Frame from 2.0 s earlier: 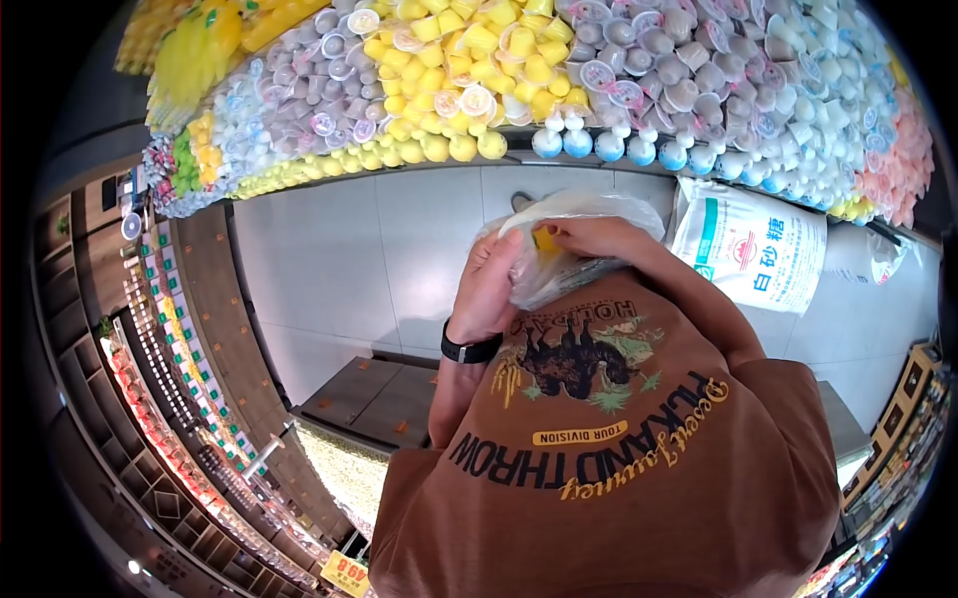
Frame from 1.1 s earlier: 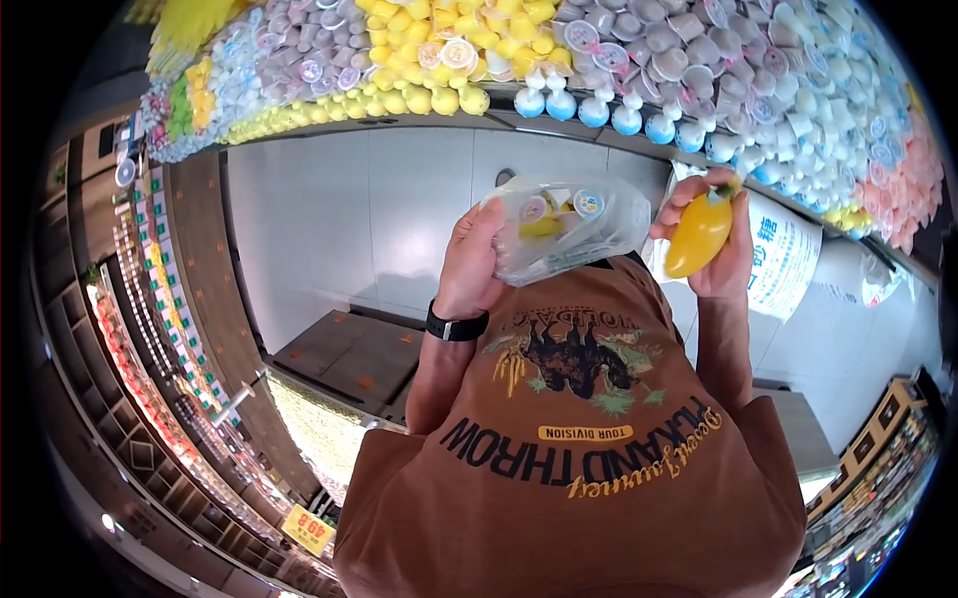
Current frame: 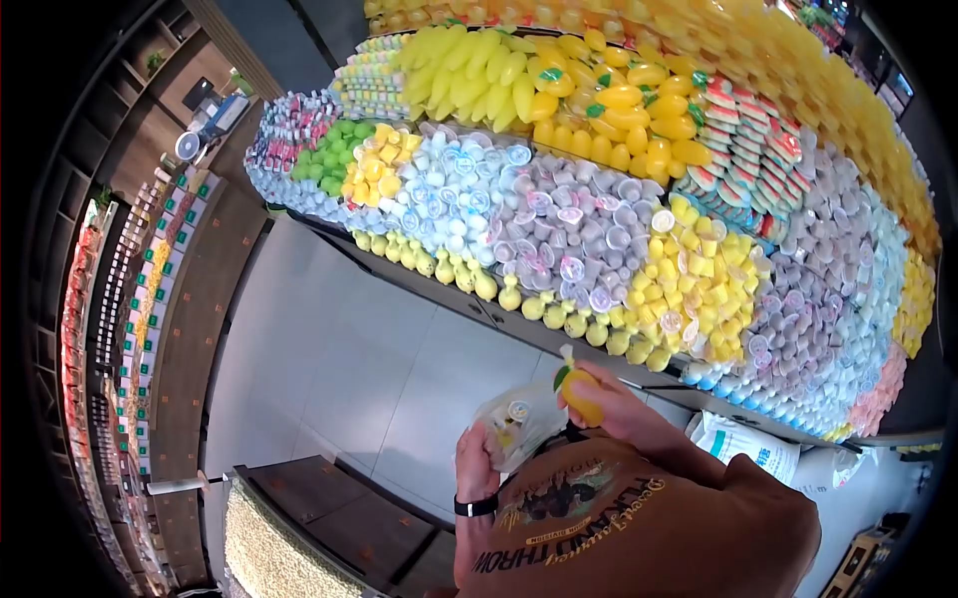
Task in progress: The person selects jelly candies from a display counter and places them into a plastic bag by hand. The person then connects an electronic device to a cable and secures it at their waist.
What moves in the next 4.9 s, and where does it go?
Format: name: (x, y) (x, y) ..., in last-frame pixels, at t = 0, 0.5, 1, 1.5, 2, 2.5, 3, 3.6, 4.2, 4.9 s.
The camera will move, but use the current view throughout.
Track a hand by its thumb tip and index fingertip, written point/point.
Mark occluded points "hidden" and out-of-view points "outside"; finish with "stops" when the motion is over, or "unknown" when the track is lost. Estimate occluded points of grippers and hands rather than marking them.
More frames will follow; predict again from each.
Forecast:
clear plastic bag: (521, 425) (489, 357) (449, 313) (372, 307) (293, 297) (280, 278) (277, 238) (270, 230) (266, 229) (254, 207)
orange mango-shaped jelly: (579, 395) (597, 92) (588, 62) hidden hidden hidden hidden hidden hidden hidden
long yellow fruit-shaped jelly: hidden hidden hidden hidden (286, 304) (309, 313) (303, 286) (282, 259) (277, 243) hidden
left hand: (479, 426)/(494, 419) (432, 366)/(438, 382) (401, 317)/(404, 330) (345, 301)/(356, 302) (277, 297)/(280, 305) (260, 282)/(262, 292) (253, 247)/(261, 249) (256, 229)/(255, 235) (254, 218)/(258, 221) (248, 205)/(251, 207)
right hand: (579, 385)/(563, 380) (593, 102)/(600, 75) (590, 75)/(595, 50) (454, 176)/(456, 168) (313, 286)/(310, 285) (314, 307)/(309, 308) (307, 276)/(304, 275) (287, 253)/(293, 249) (287, 242)/(290, 240) (263, 241)/(265, 242)

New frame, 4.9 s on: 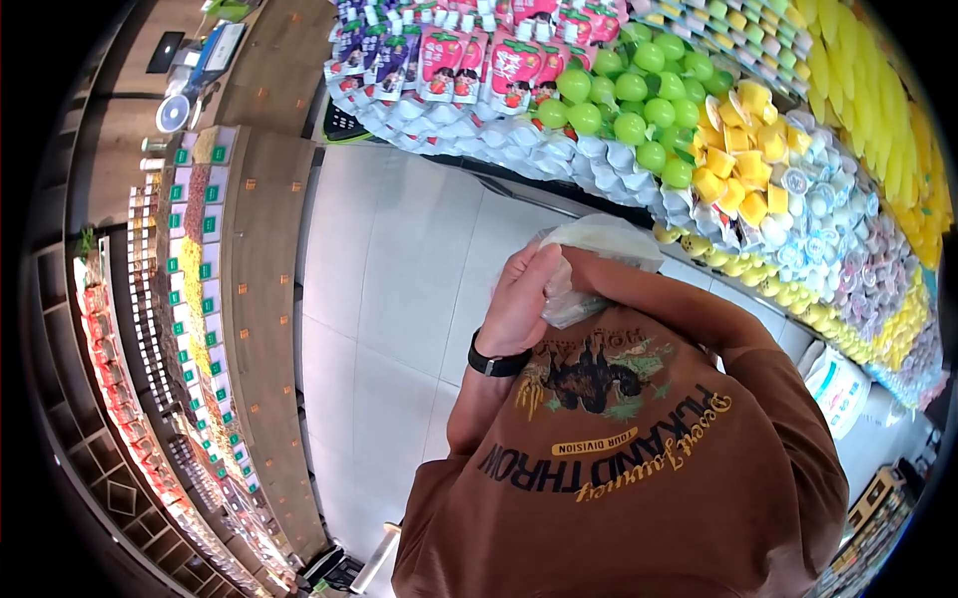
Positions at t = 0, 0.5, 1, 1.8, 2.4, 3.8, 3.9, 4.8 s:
clear plastic bag: (591, 262) (569, 268) (561, 259) (617, 264) (640, 269) (703, 348) (700, 356) (762, 464)
left hand: (551, 248)/(568, 257) (518, 248)/(538, 243) (512, 240)/(537, 235) (553, 239)/(557, 263) (584, 248)/(586, 276) (692, 305)/(684, 322) (699, 314)/(700, 334) (803, 452)/(797, 457)
right hand: (533, 283)/(522, 275) (535, 270)/(532, 258) (603, 285)/(600, 261) unknown

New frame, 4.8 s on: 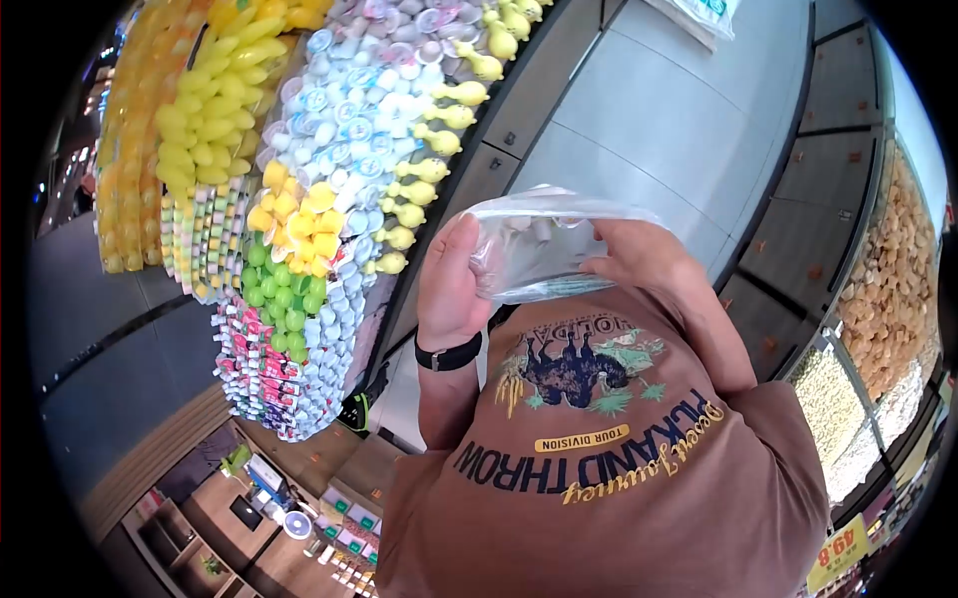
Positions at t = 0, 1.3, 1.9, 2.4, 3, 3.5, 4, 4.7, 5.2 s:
clear plastic bag: (546, 247) (681, 38) outside outside outside outside outside outside hidden
purple jelly cup: hidden (724, 68) outside hidden hidden hidden hidden hidden hidden
left hand: (464, 219)/(499, 208) (652, 9)/(672, 18) outside outside outside outside outside outside unknown
right hand: (588, 263)/(595, 227) (730, 68)/(717, 65) outside unknown

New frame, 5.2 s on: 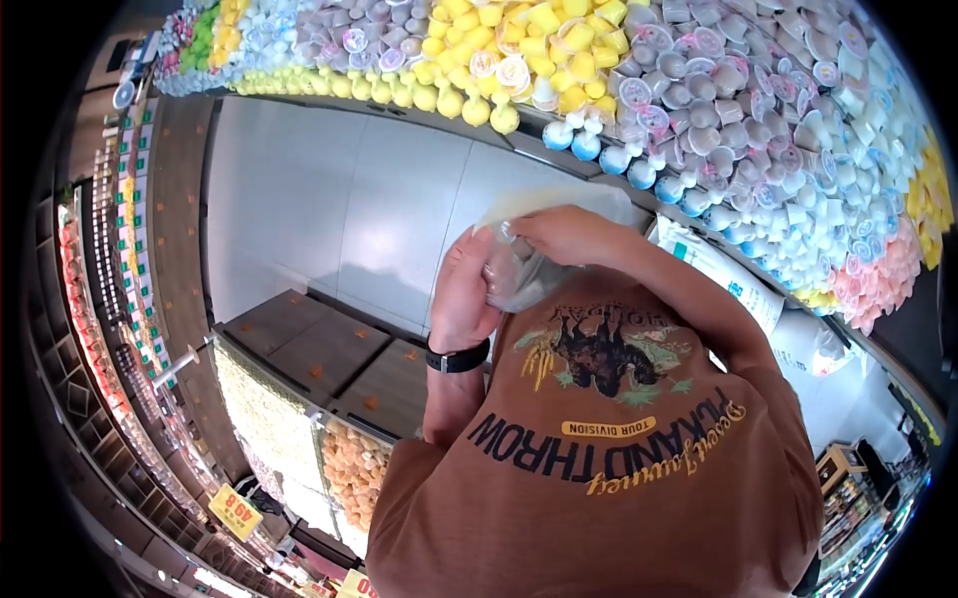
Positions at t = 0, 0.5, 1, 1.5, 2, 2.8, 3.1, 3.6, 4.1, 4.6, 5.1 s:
clear plastic bag: (546, 244) (567, 246) (620, 259) (650, 276) (666, 285) (676, 294) (666, 278) (616, 284) (625, 285) (638, 270) (604, 260)
small pink jelly cup: hidden hidden (861, 270) (909, 297) (916, 263) hidden hidden hidden hidden hidden hidden
purple jelly cup: hidden hidden hidden hidden hidden hidden hidden (647, 271) (682, 257) (803, 126) hidden
left hand: (482, 224)/(498, 238) (495, 226)/(489, 262) (556, 224)/(543, 256) (596, 256)/(581, 289) (613, 274)/(599, 307) (644, 253)/(649, 270) (633, 250)/(642, 262) (584, 245)/(600, 258) (585, 245)/(582, 272) (573, 237)/(577, 259) (521, 241)/(525, 269)
right hand: (525, 238)/(517, 233) (545, 223)/(543, 217) (863, 277)/(854, 259) (912, 280)/(905, 281) (915, 258)/(917, 258) (669, 272)/(654, 263) (626, 239)/(618, 226) (652, 288)/(630, 243) (695, 263)/(664, 229) (805, 127)/(799, 99) unknown

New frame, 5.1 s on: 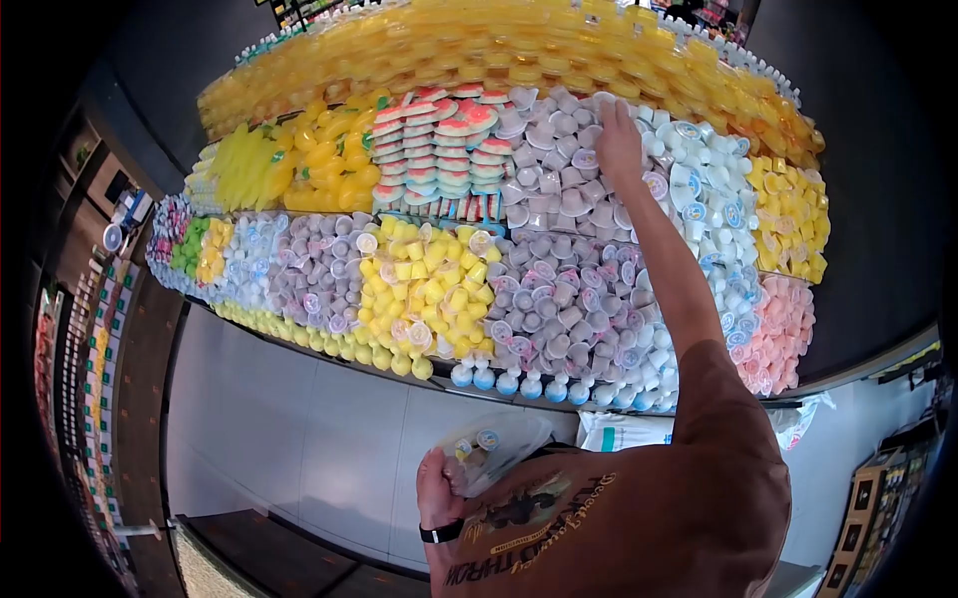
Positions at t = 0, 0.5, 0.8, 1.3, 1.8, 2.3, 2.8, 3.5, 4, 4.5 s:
clear plastic bag: (494, 450) (488, 449) (490, 449) (492, 463) (500, 459) (507, 454) (522, 449) (522, 434) stops
white jelly cup with blue lid: hidden hidden hidden hidden hidden hidden (555, 414) (707, 250) (745, 170) (721, 186)
left hand: (436, 448)/(442, 465) (440, 443)/(449, 455) (442, 441)/(450, 454) (451, 450)/(458, 464) (465, 451)/(469, 464) (462, 445)/(474, 453) (471, 435)/(471, 452) (478, 421)/(477, 442) (470, 433)/(471, 453) (475, 428)/(474, 451)
right hand: (608, 132)/(607, 106) (592, 207)/(593, 189) (529, 413)/(519, 409) (469, 463)/(462, 461) (462, 452)/(455, 447) (483, 452)/(475, 434) (562, 426)/(544, 401) (706, 252)/(706, 241) (740, 175)/(751, 174) (713, 186)/(724, 181)

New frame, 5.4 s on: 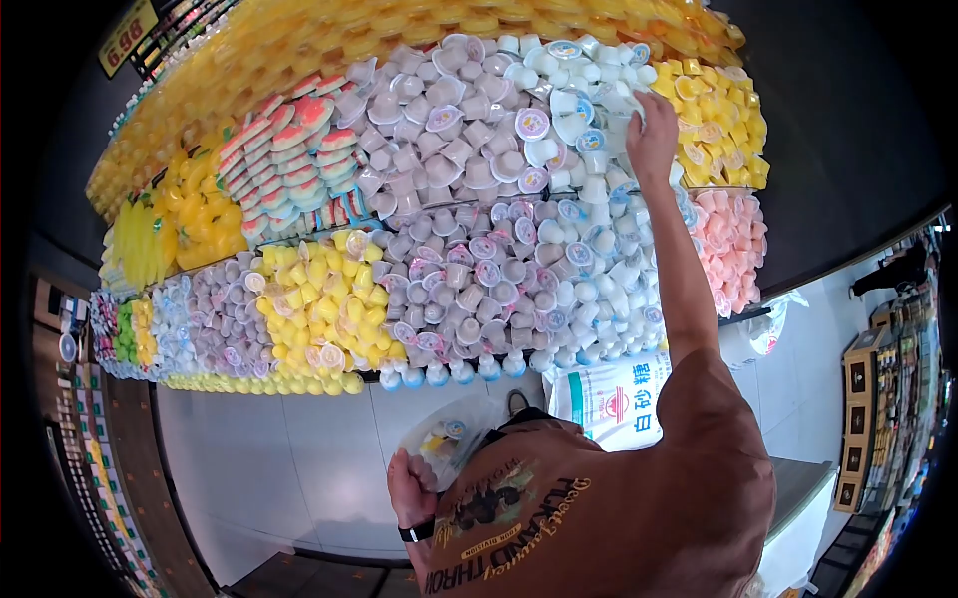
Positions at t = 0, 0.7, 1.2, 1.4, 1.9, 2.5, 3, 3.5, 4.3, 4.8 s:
clear plastic bag: (449, 440) (443, 458) (430, 474) (423, 475) (430, 460) (401, 460) (404, 442) (419, 435) (424, 439) (383, 482)
white jelly cup with blue lid: hidden hidden hidden hidden (473, 415) (613, 161) (636, 72) (614, 23) (568, 40) hidden
left hand: (400, 450)/(408, 468) (395, 462)/(403, 470) (398, 467)/(409, 465) (390, 469)/(400, 471) (388, 462)/(395, 476) (360, 463)/(365, 473) (360, 458)/(368, 469) (376, 450)/(385, 462) (381, 467)/(390, 483) (349, 499)/(356, 508)
right hand: (637, 112)/(639, 94) (502, 451)/(472, 436) (435, 453)/(427, 443) (433, 452)/(419, 437) (480, 431)/(462, 404) (599, 171)/(618, 147) (628, 76)/(647, 76) (609, 27)/(630, 28) (561, 34)/(567, 28) (430, 308)/(420, 301)

